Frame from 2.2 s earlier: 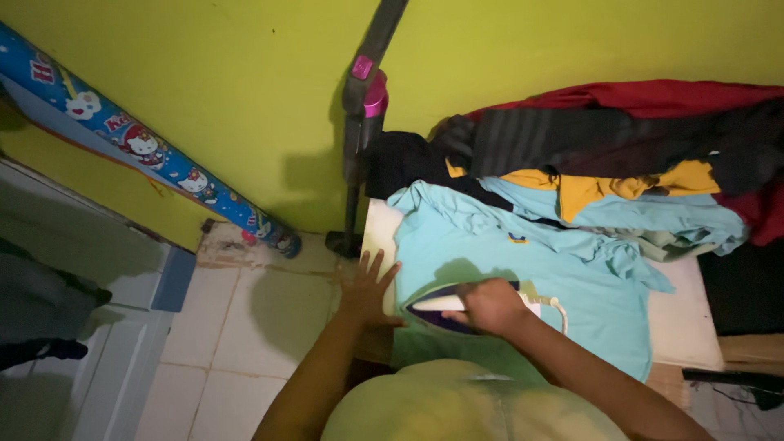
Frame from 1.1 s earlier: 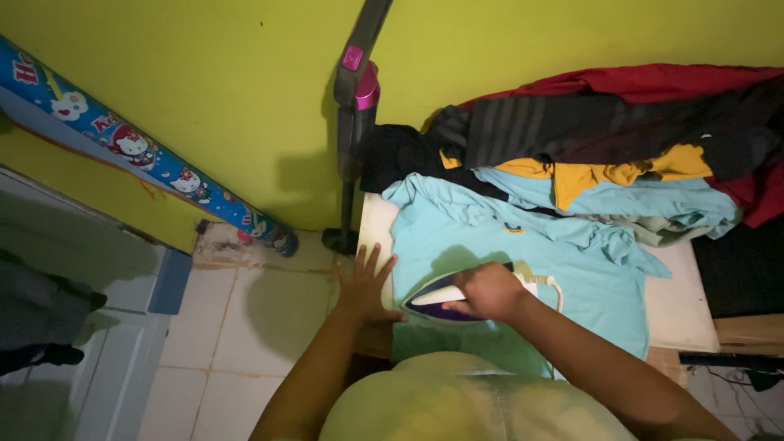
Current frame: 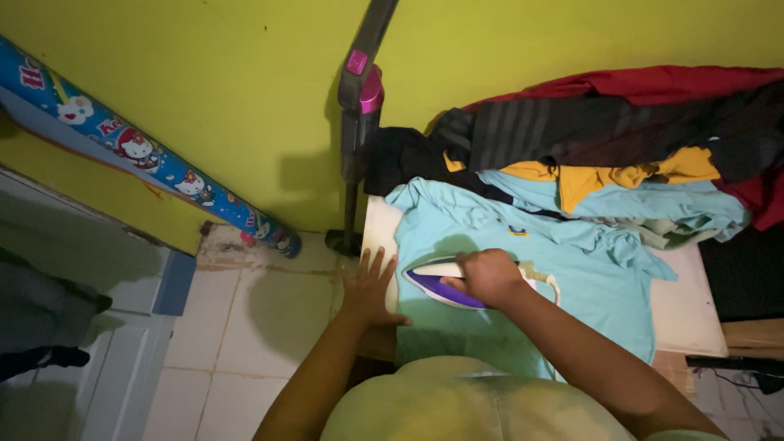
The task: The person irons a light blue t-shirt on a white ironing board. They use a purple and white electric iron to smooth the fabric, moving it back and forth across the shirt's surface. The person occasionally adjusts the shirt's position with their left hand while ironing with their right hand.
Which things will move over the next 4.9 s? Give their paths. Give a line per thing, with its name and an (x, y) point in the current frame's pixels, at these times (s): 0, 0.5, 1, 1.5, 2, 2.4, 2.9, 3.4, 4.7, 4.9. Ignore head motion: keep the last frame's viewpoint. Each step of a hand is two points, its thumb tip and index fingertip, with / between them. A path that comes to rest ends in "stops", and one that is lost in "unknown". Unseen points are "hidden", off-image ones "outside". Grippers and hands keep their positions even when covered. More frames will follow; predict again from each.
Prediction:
purple and white electric iron: (466, 282) (463, 265) (480, 281) (469, 303) (552, 299) (468, 305) (519, 275) (479, 272) (472, 310) (475, 300)
right hand: (445, 281)/(467, 268) (437, 257)/(463, 249) (460, 275)/(484, 269) (447, 311)/(469, 295) (532, 287)/(559, 283) (447, 311)/(469, 296) (499, 259)/(525, 255) (455, 267)/(480, 261) (451, 314)/(472, 300) (454, 298)/(476, 287)

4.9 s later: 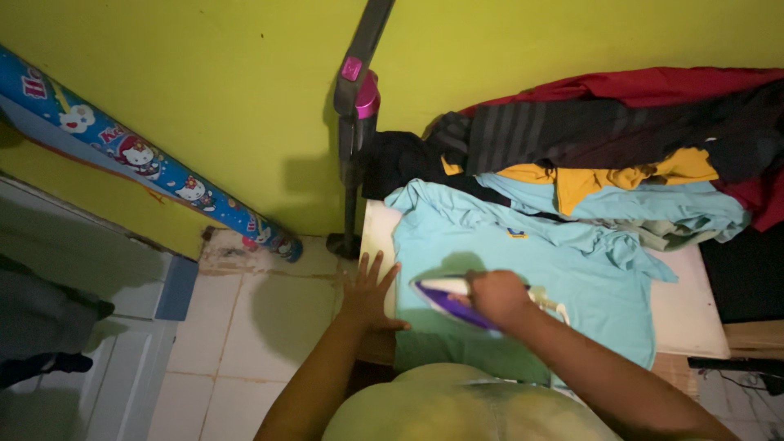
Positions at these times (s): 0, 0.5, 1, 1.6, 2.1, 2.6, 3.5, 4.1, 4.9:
purple and white electric iron: (473, 303) (481, 294) (498, 300) (527, 310) (621, 342) (560, 334) (534, 292) (573, 333) (571, 303)
left hand: (407, 330)/(396, 264) (407, 328)/(395, 264) (443, 323)/(422, 259) (431, 313)/(421, 261) (436, 314)/(427, 258) (483, 340)/(470, 270) stops
right hand: (452, 301)/(474, 290) (460, 288)/(483, 281) (478, 293)/(502, 288) (509, 308)/(531, 297) (603, 333)/(624, 324) (540, 338)/(561, 325) (513, 285)/(536, 281) (556, 320)/(576, 315) (579, 278)/(573, 287)

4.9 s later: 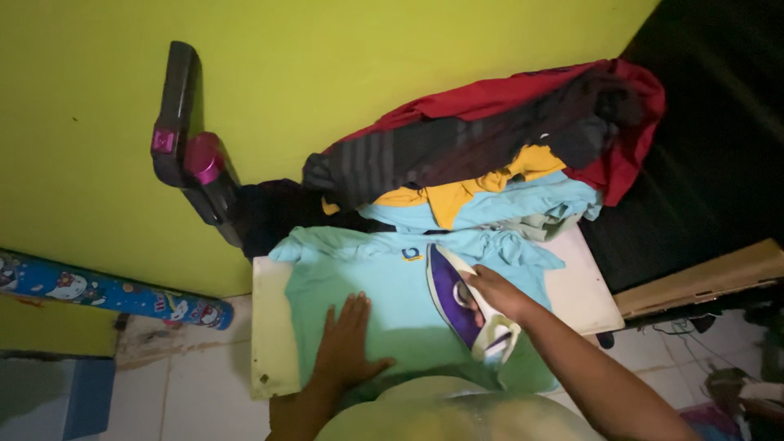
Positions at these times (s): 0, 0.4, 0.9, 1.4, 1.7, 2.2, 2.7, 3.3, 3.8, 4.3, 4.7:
purple and white electric iron: (466, 301) (491, 334) (489, 301) (518, 334) (517, 299) (549, 329) (530, 332) (418, 296) (429, 335) (432, 297) (484, 341)
right hand: (465, 276)/(465, 285) (490, 307)/(485, 318) (492, 271)/(485, 282) (529, 311)/(519, 314) (529, 276)/(521, 284) (562, 304)/(555, 302) (538, 302)/(529, 307) (410, 276)/(407, 282) (423, 319)/(420, 323) (424, 277)/(425, 288) (486, 319)/(478, 326)

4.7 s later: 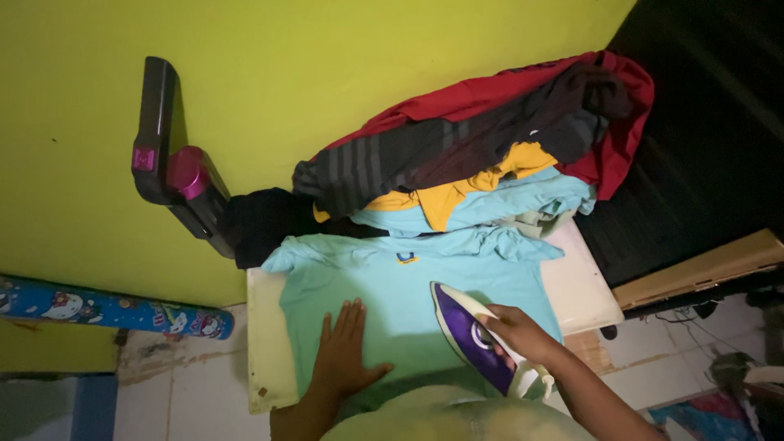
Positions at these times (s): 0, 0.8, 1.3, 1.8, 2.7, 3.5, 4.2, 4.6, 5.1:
purple and white electric iron: (480, 338) (489, 338) (458, 298) (479, 339) (500, 336) (521, 328) (545, 328) (549, 297) (537, 347)
right hand: (482, 316)/(474, 324) (490, 317)/(482, 321) (453, 276)/(451, 285) (481, 319)/(476, 326) (509, 315)/(498, 315) (529, 304)/(521, 304) (556, 304)/(546, 305) (562, 272)/(553, 275) (546, 324)/(539, 322)

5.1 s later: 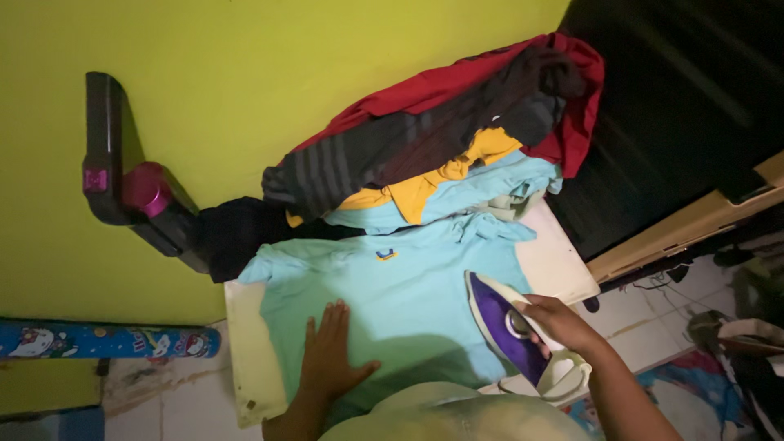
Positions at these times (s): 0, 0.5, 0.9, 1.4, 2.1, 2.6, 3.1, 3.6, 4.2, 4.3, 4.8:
purple and white electric iron: (517, 328) (442, 324) (355, 309) (333, 328) (347, 338) (361, 343) (363, 304) (386, 332) (380, 356) (385, 345) (416, 315)
left hand: (377, 365)/(343, 304) (349, 354)/(307, 311) (290, 363)/(272, 335) (282, 366)/(267, 338) (279, 369)/(264, 337) (284, 366)/(271, 332) (296, 364)/(271, 333) (294, 364)/(271, 334) (302, 361)/(268, 332) stops
right hand: (523, 305)/(517, 303) (441, 308)/(433, 309) (342, 293)/(349, 300) (320, 316)/(331, 323) (332, 326)/(331, 322) (350, 337)/(347, 332) (352, 291)/(352, 294) (376, 321)/(373, 314) (369, 350)/(372, 350) (374, 336)/(371, 331) (406, 297)/(401, 296)

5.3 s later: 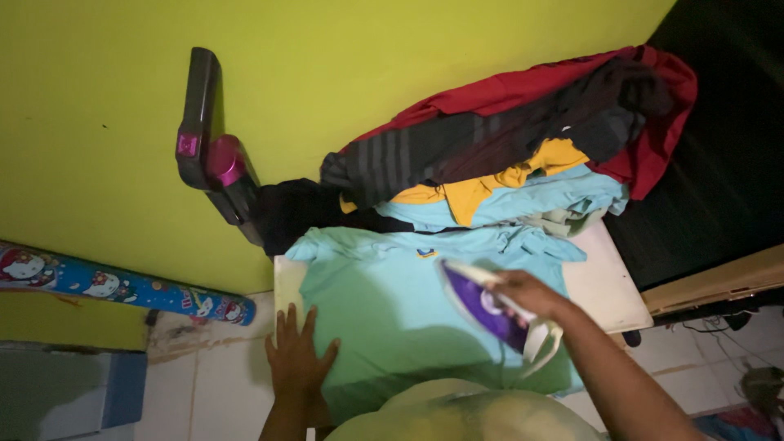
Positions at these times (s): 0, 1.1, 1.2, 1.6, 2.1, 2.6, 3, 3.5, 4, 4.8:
purple and white electric iron: (492, 305) (539, 295) (534, 299) (478, 337) (555, 313) (470, 328) (549, 295) (482, 345) (556, 317) (471, 300)
left hand: (337, 342)/(310, 307) (337, 342)/(311, 307) (338, 343)/(311, 308) (338, 342)/(311, 307) (337, 342)/(310, 307) (335, 343)/(309, 309) (336, 343)/(309, 309) (336, 344)/(310, 310) (336, 344)/(310, 308) (356, 332)/(329, 294)
right hand: (491, 287)/(486, 288) (548, 272)/(537, 278) (542, 276)/(532, 283) (474, 319)/(469, 322) (565, 292)/(555, 293) (467, 307)/(463, 313) (559, 269)/(550, 277) (481, 327)/(472, 326) (565, 293)/(555, 297) (471, 277)/(464, 284)

